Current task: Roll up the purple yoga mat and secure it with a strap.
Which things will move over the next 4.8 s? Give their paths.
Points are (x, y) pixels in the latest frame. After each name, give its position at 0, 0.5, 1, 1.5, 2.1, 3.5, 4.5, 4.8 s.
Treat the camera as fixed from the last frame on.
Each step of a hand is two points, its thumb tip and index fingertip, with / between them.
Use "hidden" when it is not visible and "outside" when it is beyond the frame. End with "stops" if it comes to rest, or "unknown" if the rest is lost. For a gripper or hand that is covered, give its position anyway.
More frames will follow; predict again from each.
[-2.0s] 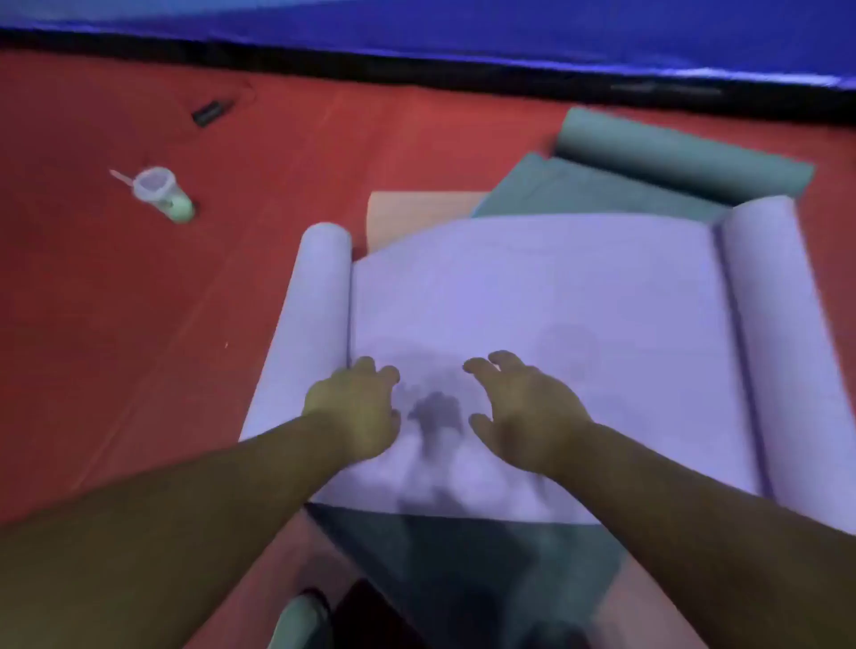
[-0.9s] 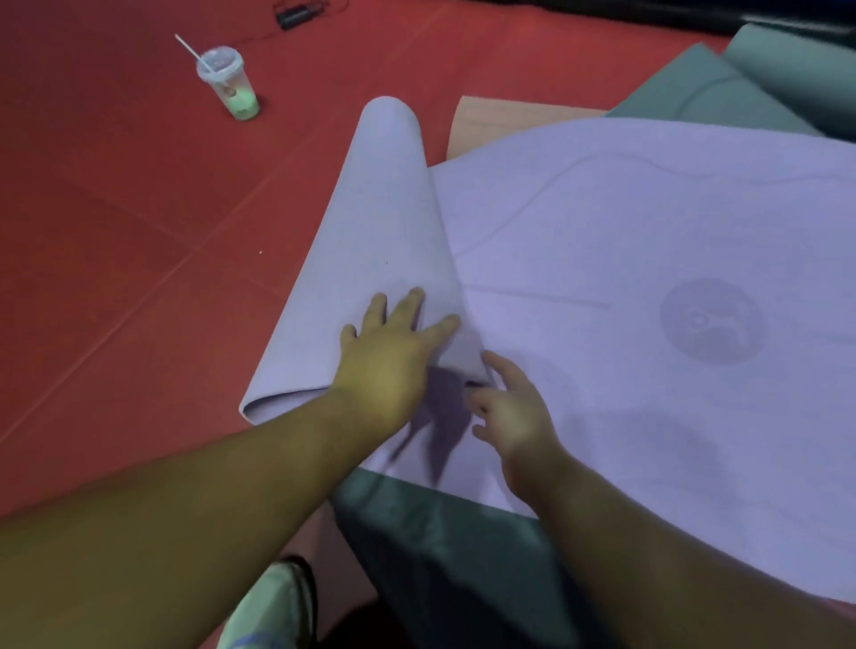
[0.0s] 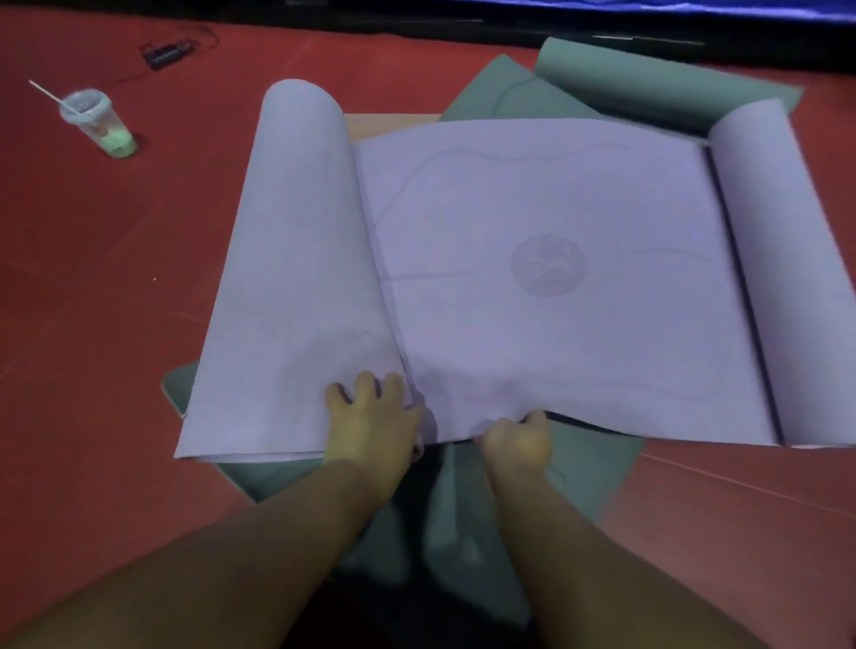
purple yoga mat: (522, 274) (596, 278) (681, 325) (583, 406) (575, 383) (728, 431) (718, 443) (736, 461)
left hand: (408, 438)/(414, 406) (615, 472)/(627, 392) outside/(713, 507) (392, 547)/(480, 468) (506, 492)/(445, 436) outside/(741, 613) (595, 637)/(577, 524) outside/(587, 603)
right hand: (502, 421)/(513, 426) (763, 358)/(766, 360) (727, 489)/(760, 487) outside (562, 592)/(563, 558) outside outside outside

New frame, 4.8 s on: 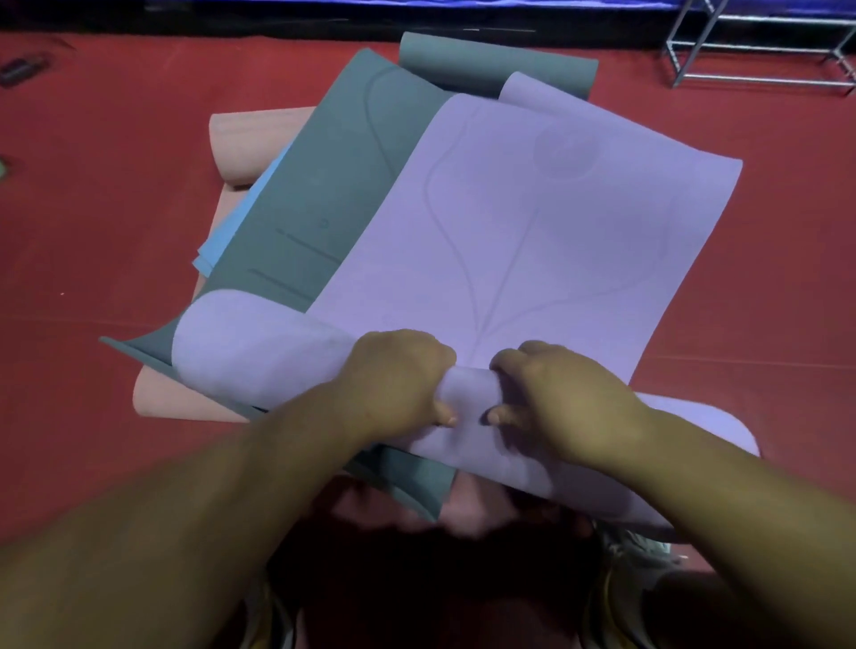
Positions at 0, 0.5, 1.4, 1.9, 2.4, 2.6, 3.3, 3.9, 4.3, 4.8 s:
purple yoga mat: (502, 281) (507, 287) (507, 293) (507, 294) (501, 296) (498, 305) (511, 306) (519, 306) (518, 301) (528, 316)
left hand: (459, 413)/(434, 378) (458, 419)/(428, 389) (473, 450)/(465, 397) (456, 431)/(445, 413) (455, 444)/(446, 399) (478, 465)/(476, 430) (463, 461)/(454, 419) (471, 409)/(465, 388) (455, 441)/(449, 390) (440, 446)/(461, 405)
right hand: (480, 420)/(502, 388) (483, 404)/(511, 399) (469, 450)/(507, 432) (462, 452)/(482, 394) (485, 464)/(489, 411) (485, 480)/(485, 411) (461, 467)/(470, 425) (498, 421)/(494, 391) (509, 449)/(506, 399) (509, 481)/(550, 426)

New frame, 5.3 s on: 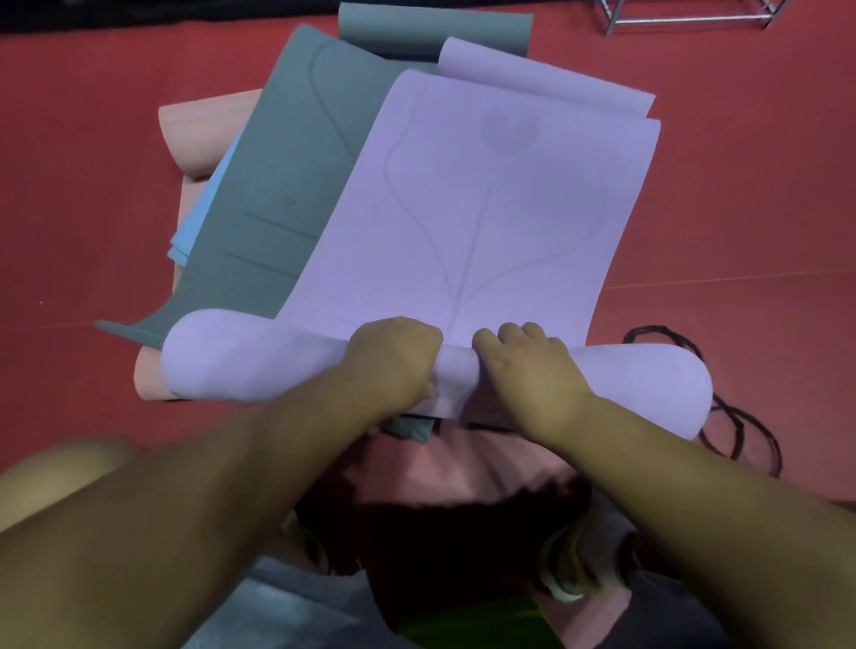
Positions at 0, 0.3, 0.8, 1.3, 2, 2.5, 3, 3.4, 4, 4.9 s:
purple yoga mat: (471, 248) (471, 257) (476, 267) (526, 264) (511, 271) (502, 274) (501, 274) (507, 275) (531, 271) (519, 280)
left hand: (433, 376)/(425, 355) (447, 395)/(443, 354) (482, 437)/(472, 413) (522, 423)/(514, 396) (485, 423)/(495, 398) (476, 439)/(491, 390) (479, 432)/(482, 388) (492, 433)/(499, 383) (505, 440)/(519, 363) (497, 441)/(500, 389)
right hand: (505, 387)/(490, 355) (482, 412)/(498, 379) (519, 449)/(503, 389) (564, 424)/(560, 376) (530, 436)/(524, 380) (519, 442)/(500, 379) (513, 447)/(500, 385) (529, 434)/(510, 384) (561, 431)/(550, 384) (536, 463)/(510, 387)

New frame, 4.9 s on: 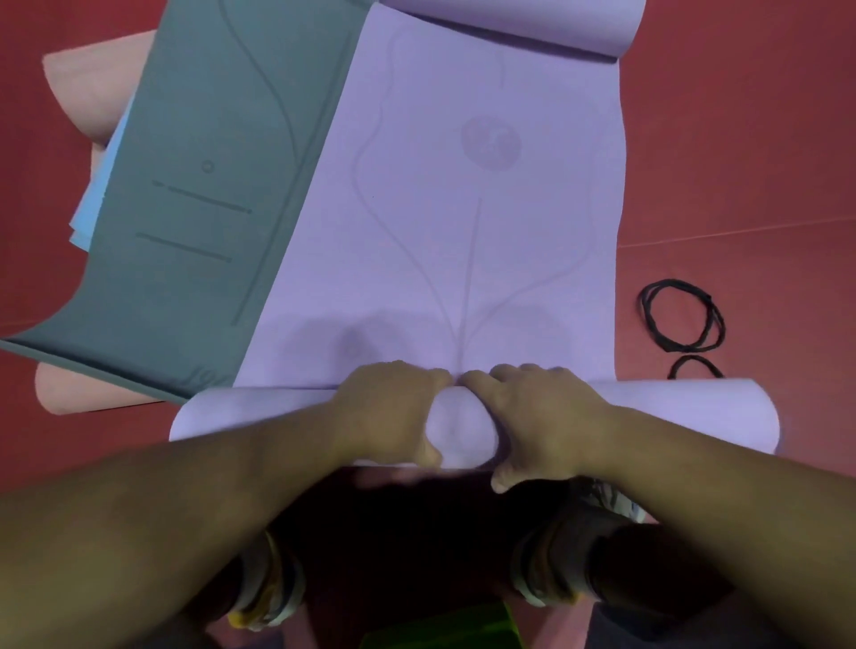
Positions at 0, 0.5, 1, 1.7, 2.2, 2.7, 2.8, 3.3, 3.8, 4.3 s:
purple yoga mat: (468, 254) (489, 259) (488, 249) (503, 233) (471, 239) (487, 254) (483, 260) (478, 252) stops
left hand: (445, 457)/(452, 389) (462, 480)/(500, 375) (470, 457)/(502, 346) (465, 447)/(511, 324) (427, 445)/(471, 376) (459, 446)/(487, 366) (444, 457)/(478, 381) (446, 442)/(470, 369) (440, 438)/(468, 360) (438, 431)/(480, 327)
right hand: (491, 485)/(462, 389) (524, 473)/(479, 401) (525, 448)/(502, 375) (536, 433)/(515, 347) (514, 446)/(496, 355) (541, 487)/(521, 337) (520, 467)/(502, 341) (506, 467)/(480, 336) (506, 464)/(474, 366) (507, 438)/(486, 356)

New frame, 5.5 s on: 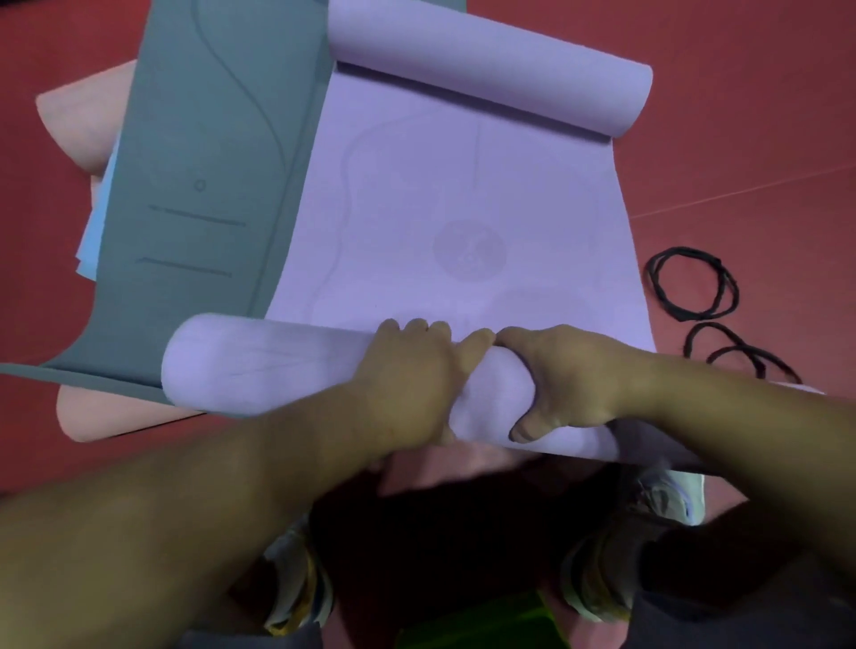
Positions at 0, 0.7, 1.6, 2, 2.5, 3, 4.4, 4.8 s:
purple yoga mat: (468, 254) (449, 257) (462, 259) (462, 261) (461, 268) (456, 268) (463, 305) (458, 299)
left hand: (455, 419)/(486, 322) (445, 425)/(455, 358) (462, 437)/(492, 313) (465, 439)/(472, 343) (461, 422)/(463, 349) (454, 416)/(455, 347) (459, 449)/(476, 339) (460, 422)/(467, 341)
right hand: (510, 439)/(489, 353) (485, 459)/(467, 327) (500, 434)/(487, 351) (502, 441)/(496, 358) (496, 435)/(481, 336) (491, 442)/(475, 324) (499, 440)/(503, 361) (495, 438)/(472, 330)

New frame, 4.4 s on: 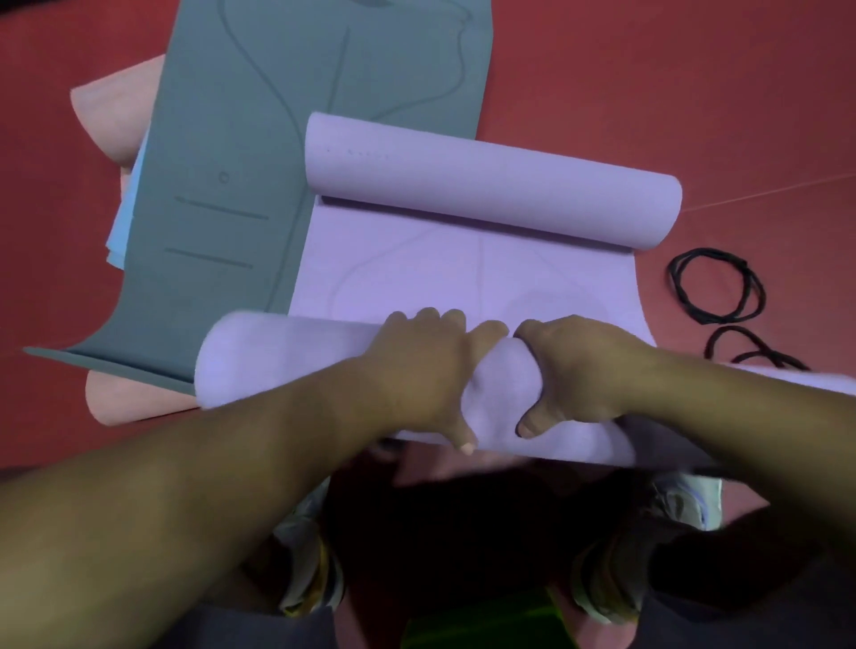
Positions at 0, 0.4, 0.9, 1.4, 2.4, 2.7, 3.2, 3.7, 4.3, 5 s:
purple yoga mat: (481, 301) (477, 295) (474, 308) (476, 322) (477, 361) (468, 364) (469, 377) (465, 370) (467, 363) (466, 384)
left hand: (474, 443)/(494, 336) (476, 417)/(484, 337) (467, 425)/(467, 351) (465, 444)/(491, 343) (469, 470)/(492, 352) (458, 488)/(486, 376) (451, 492)/(473, 409) (437, 471)/(454, 388) (429, 462)/(438, 372) (434, 469)/(456, 405)
right hand: (514, 436)/(520, 358) (510, 434)/(490, 326) (527, 451)/(490, 329) (528, 456)/(495, 345) (529, 469)/(502, 376) (518, 478)/(484, 395) (503, 513)/(473, 401) (479, 471)/(466, 384) (495, 439)/(463, 364) (488, 460)/(465, 372)

